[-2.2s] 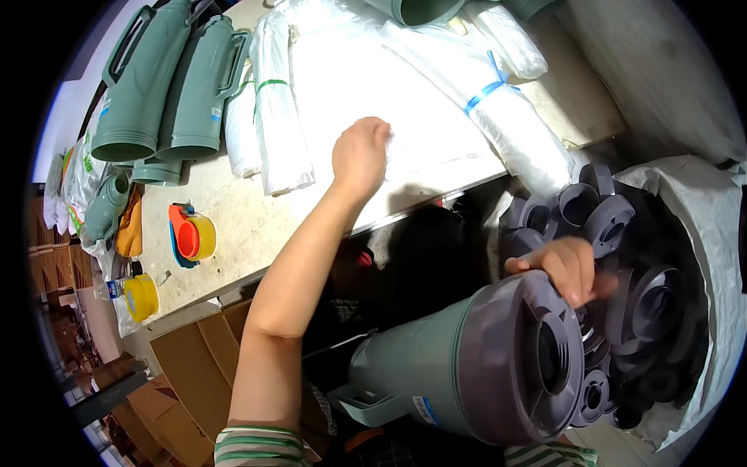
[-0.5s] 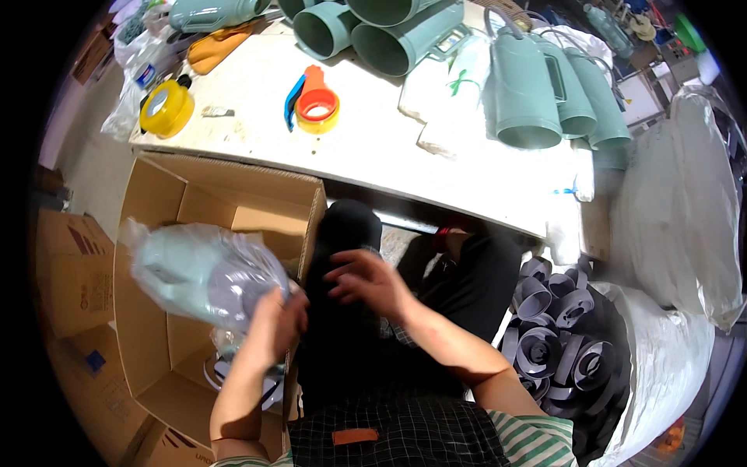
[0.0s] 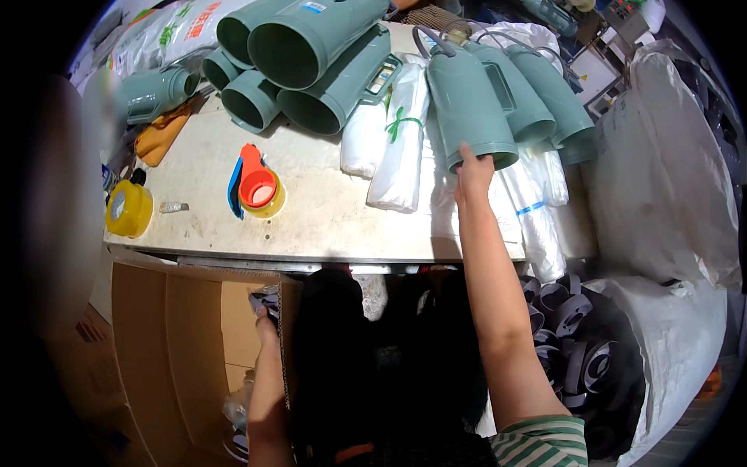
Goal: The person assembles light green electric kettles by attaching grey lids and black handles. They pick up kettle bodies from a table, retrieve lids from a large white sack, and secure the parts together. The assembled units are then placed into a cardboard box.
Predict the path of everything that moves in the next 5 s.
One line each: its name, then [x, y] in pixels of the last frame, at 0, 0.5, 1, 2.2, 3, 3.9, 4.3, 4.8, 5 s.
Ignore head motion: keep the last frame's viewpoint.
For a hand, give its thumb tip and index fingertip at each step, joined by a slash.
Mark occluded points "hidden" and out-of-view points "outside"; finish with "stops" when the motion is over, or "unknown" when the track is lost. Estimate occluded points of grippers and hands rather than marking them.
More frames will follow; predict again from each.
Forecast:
green flask body: [469, 105] [572, 292] [417, 363] [485, 352] [424, 394] [452, 355] [501, 343] [467, 354] [467, 353]
grey ring-shaped base lid: hidden [543, 367] [543, 367] hidden [496, 257] [523, 308] [511, 366] [508, 360] [514, 350]
clear plastic bag: [266, 306] hidden hidden hidden [247, 368] hidden hidden hidden hidden
clear plastic bag: hidden hidden hidden hidden hidden hidden [478, 193] [492, 226] [491, 235]
left hand: [255, 304]/[266, 306] [319, 328]/[292, 289] [336, 323]/[334, 310] [440, 282]/[425, 289] [498, 341]/[465, 243] [378, 327]/[387, 326] [475, 221]/[470, 216] [489, 210]/[486, 224] [490, 225]/[488, 248]
right hand: [467, 146]/[477, 143] [629, 274]/[627, 255] [504, 336]/[518, 321] [502, 310]/[510, 300] [562, 305]/[537, 250] [587, 324]/[576, 313] [586, 312]/[569, 320] [480, 250]/[480, 242] [491, 257]/[485, 247]

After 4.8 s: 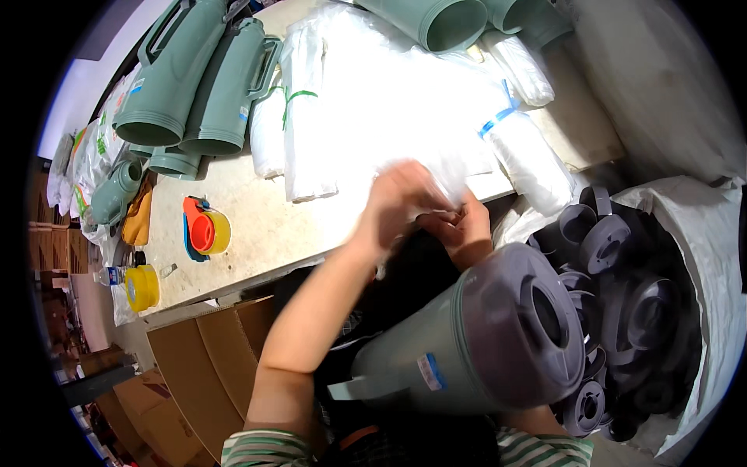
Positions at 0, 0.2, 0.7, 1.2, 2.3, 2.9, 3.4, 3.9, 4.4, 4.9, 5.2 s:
green flask body: [420, 356] [423, 350] [427, 331] [284, 297] hidden hidden hidden hidden hidden hidden hidden
green flask body: [169, 76] [169, 76] [169, 76] [169, 76] [169, 76] [193, 134] [228, 209] [219, 268] [232, 281] [280, 360] [278, 375]
grey cup-shaped cap: hidden hidden [351, 389] [364, 405] hidden hidden hidden hidden hidden hidden hidden
grey cup-shaped cap: hidden hidden hidden hidden hidden hidden [541, 255] [458, 273] [430, 284] [429, 308] [458, 328]
grey ring-shaped base lid: [522, 327] [529, 314] [533, 256] [206, 145] hidden hidden hidden hidden hidden hidden hidden
clear plastic bag: [438, 173] [428, 190] [520, 243] [267, 278] hidden hidden hidden hidden hidden hidden hidden
left hand: [406, 161]/[414, 179] [384, 193]/[405, 220] [394, 299]/[394, 292] [371, 424]/[372, 413] [189, 297]/[181, 284] [214, 210]/[177, 193] [206, 282]/[202, 266] [173, 357]/[172, 327] [176, 362]/[174, 332] [210, 345]/[221, 322] [206, 407]/[200, 381]
right hand: [432, 209]/[431, 197] [445, 216]/[438, 203] [575, 258]/[565, 249] [342, 369]/[327, 338] [363, 355]/[356, 347] [554, 263]/[558, 251] [563, 267]/[578, 250] [476, 259]/[504, 198] [448, 285]/[449, 235] [494, 300]/[456, 230] [489, 249]/[446, 249]

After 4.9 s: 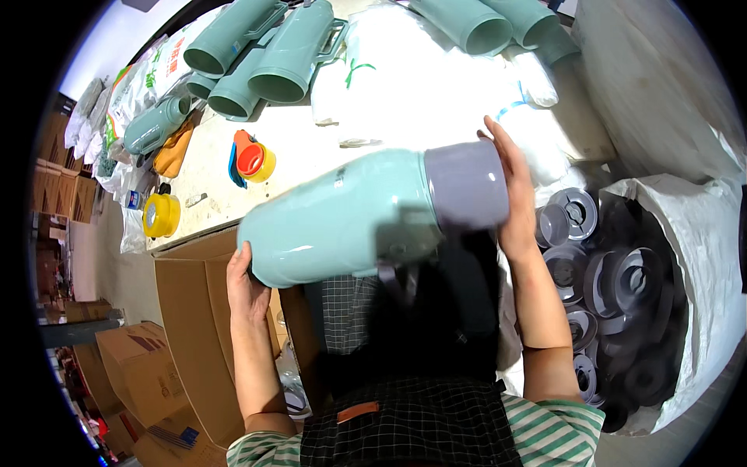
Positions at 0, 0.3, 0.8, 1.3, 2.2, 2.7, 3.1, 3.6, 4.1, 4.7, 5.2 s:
green flask body: [338, 218] [334, 231] [307, 208] [319, 273] [352, 345] [341, 345] [352, 300] [322, 198] [331, 258] [357, 279] [361, 286]
grey cup-shaped cap: [466, 187] [483, 214] [450, 180] [427, 208] [411, 257] [390, 254] [408, 193] [427, 117] hidden hidden hidden
grey ring-shaped base lid: [564, 272] [564, 272] [564, 272] [564, 272] [564, 272] [564, 272] [564, 272] [564, 272] [565, 277] [378, 180] [375, 191]
left hand: [242, 242]/[256, 228] [235, 273]/[233, 255] [213, 250]/[217, 236] [237, 313]/[241, 299] [383, 284]/[406, 291] [381, 283]/[405, 289] [315, 284]/[348, 279] [215, 270]/[224, 250] [212, 240]/[235, 249] [286, 234]/[307, 132] [369, 245]/[327, 182]
right hand: [512, 173]/[487, 138] [504, 181]/[469, 185] [505, 226]/[475, 226] [458, 233]/[471, 212] [437, 267]/[466, 224] [375, 316]/[369, 312] [455, 186]/[458, 161] [460, 232]/[463, 203] [546, 301]/[555, 267] [448, 212]/[439, 124] [381, 250]/[415, 176]

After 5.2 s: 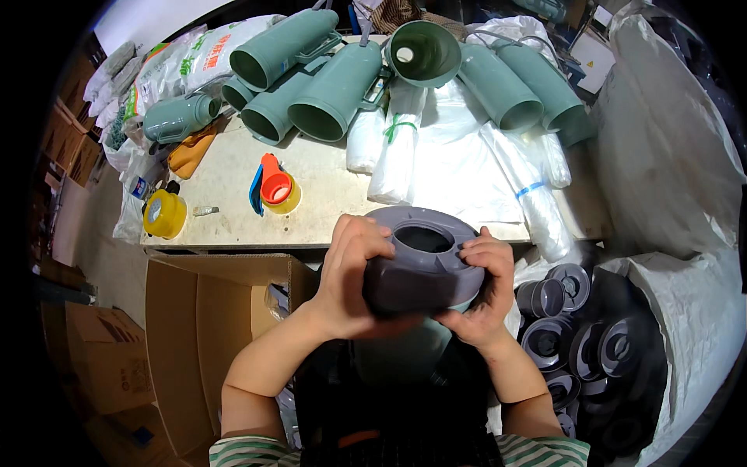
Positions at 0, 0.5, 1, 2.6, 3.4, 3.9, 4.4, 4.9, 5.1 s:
green flask body: [403, 344] [430, 330] [459, 343] [451, 345] [205, 340] [267, 387] hidden hidden hidden
green flask body: [423, 53] [423, 53] [423, 53] [423, 53] [423, 53] [423, 53] [456, 38] [442, 309] [392, 337]
grey cup-shaped cap: hidden hidden hidden hidden [298, 385] [261, 388] hidden hidden hidden
grey ring-shaped base lid: [420, 257] [449, 260] [528, 344] [541, 315] hidden hidden hidden hidden hidden
clear plastic bag: hidden hidden [477, 176] [516, 224] [196, 344] [265, 381] hidden hidden hidden
left hand: [412, 307]/[395, 247] [370, 240]/[378, 234] [477, 203]/[473, 202] [463, 238]/[468, 236] [339, 409]/[340, 393] [250, 402]/[259, 394] [222, 327]/[219, 324] [416, 237]/[398, 163] [357, 271]/[355, 246]
right hand: [427, 315]/[468, 254] [504, 287]/[512, 273] [590, 305]/[569, 312] [561, 270]/[567, 268] [277, 347]/[270, 299] [398, 168]/[418, 146] [492, 71]/[491, 61] [475, 177]/[455, 191] [443, 249]/[438, 245]

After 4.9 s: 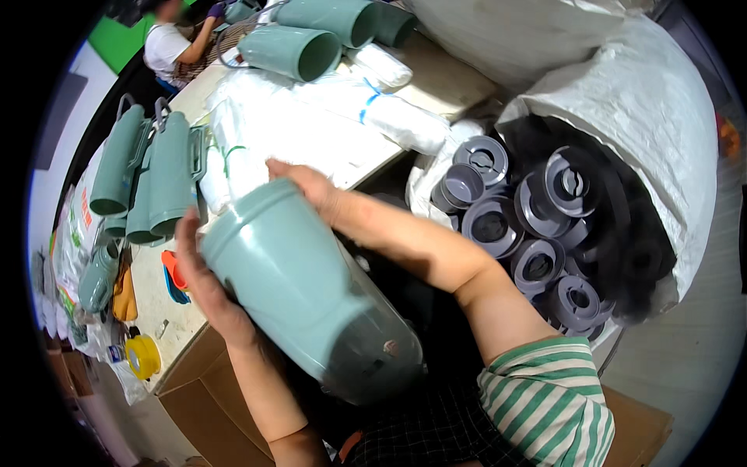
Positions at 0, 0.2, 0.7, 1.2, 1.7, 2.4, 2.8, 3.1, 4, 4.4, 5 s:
green flask body: [309, 292] [327, 329] [271, 274] [279, 305] [304, 306] [297, 339] [292, 338] [305, 348] [328, 294] [405, 308] [379, 292]
grey cup-shaped cap: [459, 187] [459, 187] [451, 194] [372, 245] hidden hidden hidden hidden hidden hidden hidden
grey ring-shaped base lid: [493, 225] [493, 225] [493, 225] [493, 225] [474, 233] [297, 235] [303, 244] [336, 222] [359, 203] [464, 258] [481, 259]
clear plastic bag: hidden hidden hidden hidden hidden hidden hidden hidden [259, 166] [259, 166] [308, 162]
left hand: [204, 274]/[187, 219] [252, 304]/[248, 282] [195, 339]/[201, 324] [218, 346]/[228, 330] [203, 323]/[216, 329] [253, 314]/[230, 218] [271, 317]/[222, 250] [312, 292]/[256, 255] [264, 208]/[271, 189] [336, 209]/[331, 207] [304, 169]/[311, 177]
right hand: [271, 161]/[261, 187] [308, 230]/[306, 228] [460, 203]/[459, 174] [404, 253]/[372, 192] [496, 229]/[498, 204] [336, 278]/[320, 178] [336, 272]/[326, 185] [332, 289]/[337, 207] [389, 200]/[388, 188] [463, 170]/[447, 194] [340, 198]/[337, 184]

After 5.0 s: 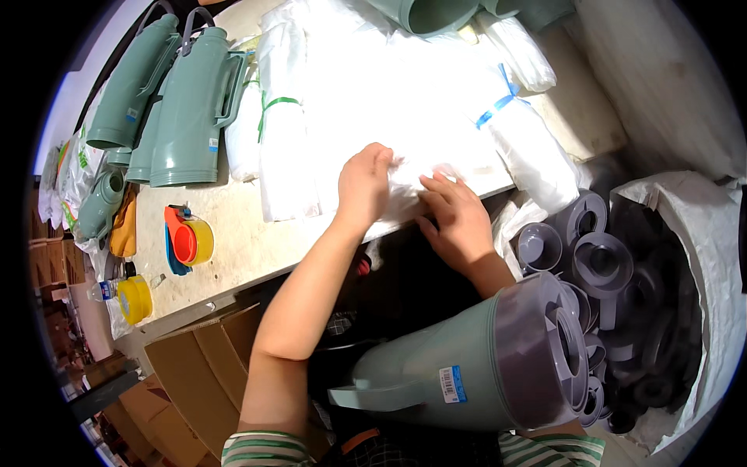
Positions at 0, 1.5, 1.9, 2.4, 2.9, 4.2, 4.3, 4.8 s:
green flask body: [432, 371] [299, 294] [174, 451] [232, 415] [272, 395] hidden hidden hidden
green flask body: [190, 111] [190, 111] [190, 111] [190, 111] [190, 111] [222, 244] [221, 215] [306, 248]
grey cup-shaped cap: hidden hidden outside [229, 437] [270, 404] hidden hidden hidden
grey ring-shaped base lid: [542, 350] [199, 162] hidden hidden hidden hidden hidden hidden
clear plastic bag: [406, 175] [234, 356] [177, 463] [233, 409] [268, 395] hidden hidden hidden
left hand: [386, 153]/[390, 164] [369, 432]/[363, 427] outside/[212, 464] [198, 446]/[199, 445] [257, 426]/[252, 412] [181, 423]/[170, 391] [186, 401]/[183, 369] [209, 372]/[211, 347]
right hand: [423, 217]/[426, 197] [361, 347]/[349, 333] [246, 438]/[230, 409] [309, 372]/[307, 369] [352, 377]/[349, 372] [393, 325]/[451, 271] [377, 356]/[365, 330] [566, 273]/[582, 238]

